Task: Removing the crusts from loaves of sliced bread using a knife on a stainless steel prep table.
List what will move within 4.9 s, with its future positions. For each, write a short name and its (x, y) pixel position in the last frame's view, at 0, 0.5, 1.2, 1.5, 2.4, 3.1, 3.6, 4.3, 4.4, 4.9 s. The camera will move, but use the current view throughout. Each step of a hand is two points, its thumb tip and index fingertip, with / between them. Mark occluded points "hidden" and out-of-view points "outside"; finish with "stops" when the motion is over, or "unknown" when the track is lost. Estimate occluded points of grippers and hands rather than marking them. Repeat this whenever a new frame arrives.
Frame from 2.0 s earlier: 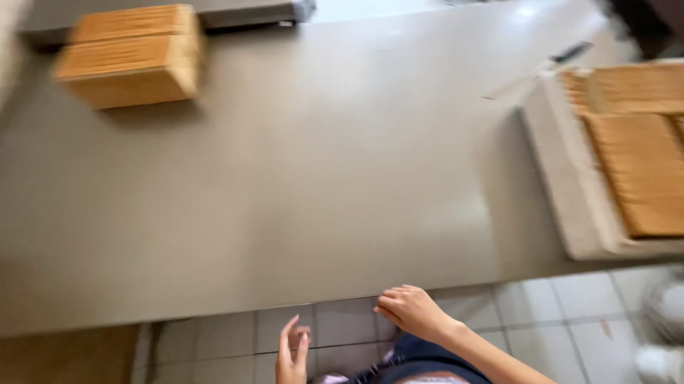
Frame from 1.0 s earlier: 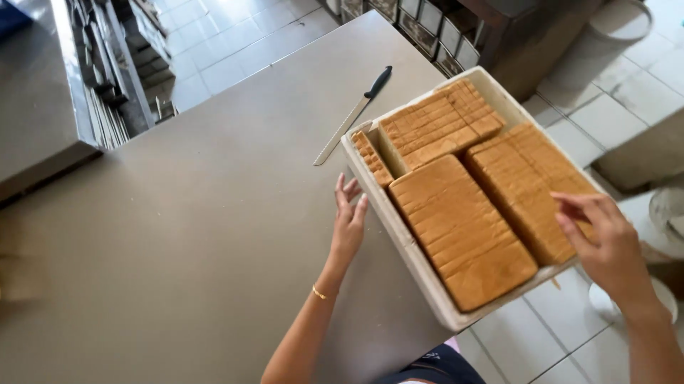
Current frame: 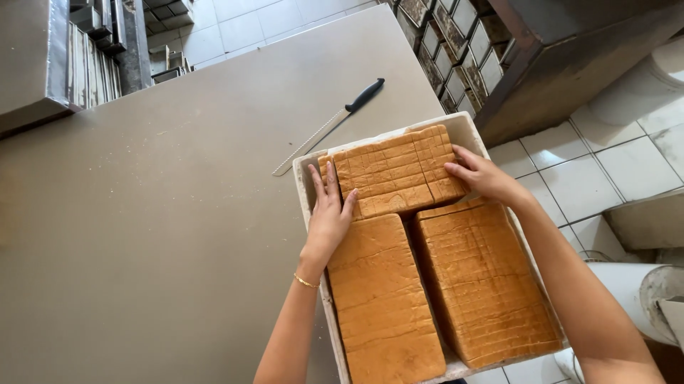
stack of bread slices: (426, 165) (423, 166) (419, 168) (419, 169) (422, 158) (447, 153) (372, 266) (227, 354) (230, 354) (235, 360)
left hand: (354, 194)/(330, 162) (359, 195)/(335, 165) (372, 205)/(356, 176) (372, 205)/(356, 177) (429, 188)/(383, 163) (423, 154)/(397, 151) (299, 372)/(271, 289) outside/(145, 353) outside/(149, 351) outside
right hand: (446, 166)/(448, 148) (429, 181)/(442, 150) (410, 185)/(451, 130) (409, 191)/(444, 135) (423, 190)/(437, 130) (456, 159)/(453, 153) unknown

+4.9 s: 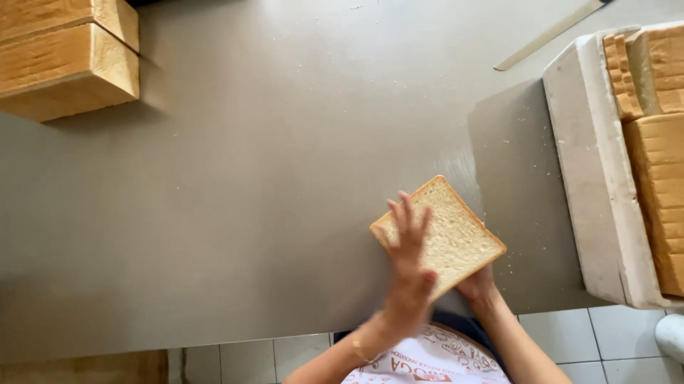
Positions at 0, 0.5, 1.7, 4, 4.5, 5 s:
stack of bread slices: (440, 235) (384, 267) (388, 216) (400, 215) (402, 219) (387, 248)
black-handled bread knife: (561, 29) (561, 29) (561, 29) hidden (459, 178) (446, 203)
left hand: (422, 263)/(416, 199) (342, 230)/(359, 224) (331, 202)/(347, 192) (407, 218)/(386, 178) (329, 201)/(348, 189) (324, 244)/(323, 217)
right hand: (479, 224)/(446, 217) (437, 211)/(411, 221) (426, 186)/(420, 185) (539, 157)/(530, 153) (459, 221)/(465, 209) (452, 257)/(450, 248)

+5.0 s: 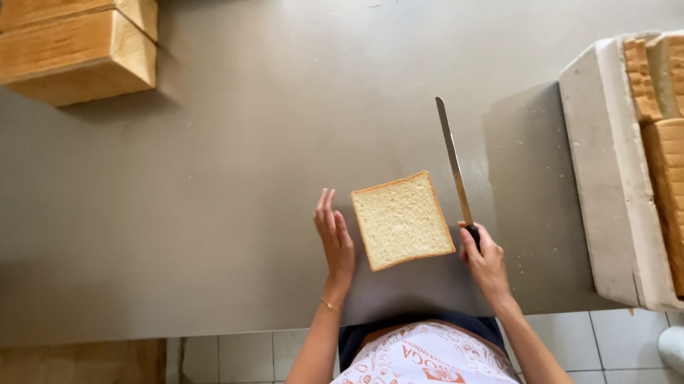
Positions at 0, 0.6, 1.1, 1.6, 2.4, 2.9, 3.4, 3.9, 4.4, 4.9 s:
stack of bread slices: (402, 221) (396, 221) (398, 218) (377, 229) (330, 229) (328, 225) stops
black-handled bread knife: (460, 181) (445, 223) (446, 167) (418, 175) (363, 236) (365, 225) (366, 224) (363, 217) (365, 232) (364, 239)
left hand: (342, 214)/(341, 190) (434, 221)/(425, 183) (331, 201)/(340, 182) (324, 228)/(337, 217) (360, 232)/(352, 192) (352, 230)/(348, 190) stops
right hand: (464, 235)/(460, 228) (461, 298)/(466, 286) (442, 207)/(445, 210) (414, 214)/(414, 213) (368, 310)/(381, 305) (363, 304)/(377, 296) (363, 304)/(377, 302) (363, 292)/(377, 294) (365, 309)/(378, 307) (365, 316)/(380, 314)

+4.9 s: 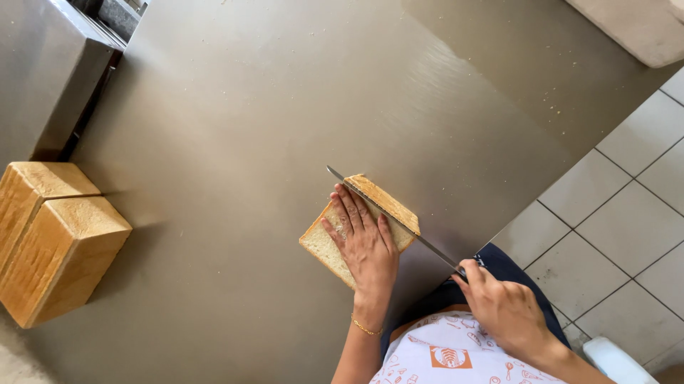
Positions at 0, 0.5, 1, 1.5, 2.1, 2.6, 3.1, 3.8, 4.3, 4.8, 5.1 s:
black-handled bread knife: (399, 224) (396, 222) (381, 209) (369, 199) (371, 200) (368, 195) (390, 211) (374, 199) (394, 214) (416, 229) (373, 196)
right hand: (457, 278)/(468, 266) (455, 278)/(467, 269) (439, 261)/(453, 254) (426, 248)/(436, 238) (428, 247)/(440, 241) (426, 242)/(431, 233) (442, 255)/(457, 253) (426, 245)/(435, 235) (447, 263)/(454, 251) (466, 277)/(479, 271) (422, 241)/(430, 226)

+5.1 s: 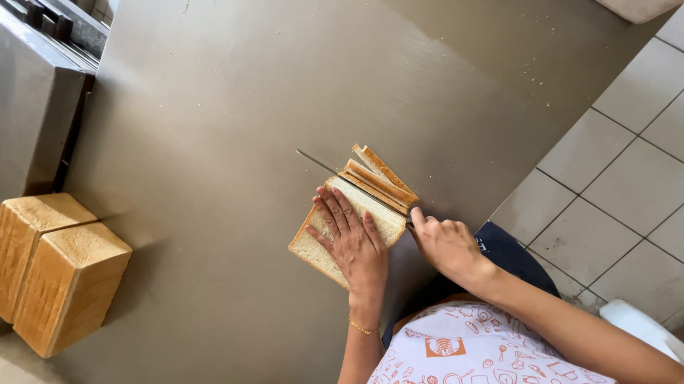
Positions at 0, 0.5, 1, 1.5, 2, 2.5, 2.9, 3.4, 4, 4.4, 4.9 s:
black-handled bread knife: (362, 191) (384, 201) (399, 220) (364, 196) (380, 206) (404, 220) (375, 198) (368, 192) (367, 189) (454, 246) (437, 202)
bunch of crust strips: (379, 180) (379, 180) (379, 180) (379, 180) (379, 180) (379, 180) (379, 180) (379, 180) (379, 180) (379, 180) (388, 145)
left hand: (365, 214)/(334, 188) (366, 213)/(335, 187) (364, 213)/(331, 189) (364, 212)/(333, 187) (364, 213)/(333, 187) (364, 211)/(332, 187) (364, 211)/(332, 187) (364, 213)/(333, 187) (363, 211)/(331, 187) (362, 209)/(328, 188) (291, 214)/(280, 191)
right hand: (416, 231)/(423, 215) (441, 245)/(446, 230) (455, 266)/(469, 258) (421, 240)/(422, 224) (438, 249)/(441, 235) (459, 262)/(467, 252) (434, 243)/(439, 231) (421, 232)/(428, 221) (423, 233)/(428, 219) (518, 290)/(522, 284) (481, 251)/(482, 245)

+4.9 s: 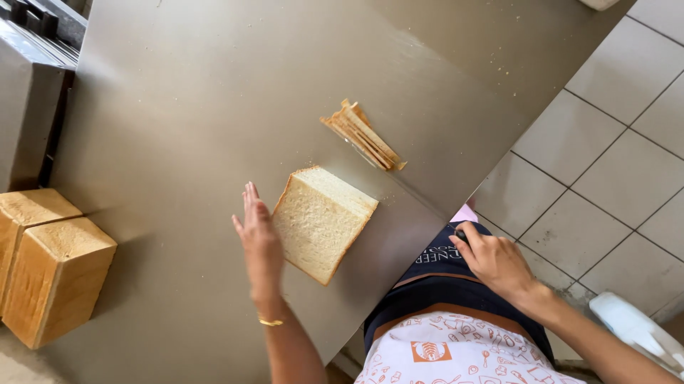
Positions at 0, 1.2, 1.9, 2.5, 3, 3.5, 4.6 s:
black-handled bread knife: (415, 194) (341, 158) (362, 201) (360, 207) (368, 210) (358, 203) (339, 187)
left hand: (261, 205)/(252, 182) (283, 271)/(271, 252) (349, 210)/(315, 185) stops
right hand: (457, 241)/(458, 236) (367, 190)/(379, 182) (422, 255)/(432, 240) (424, 254)/(435, 240) (431, 257)/(445, 244) (423, 249)/(437, 235) (400, 228)/(414, 223)

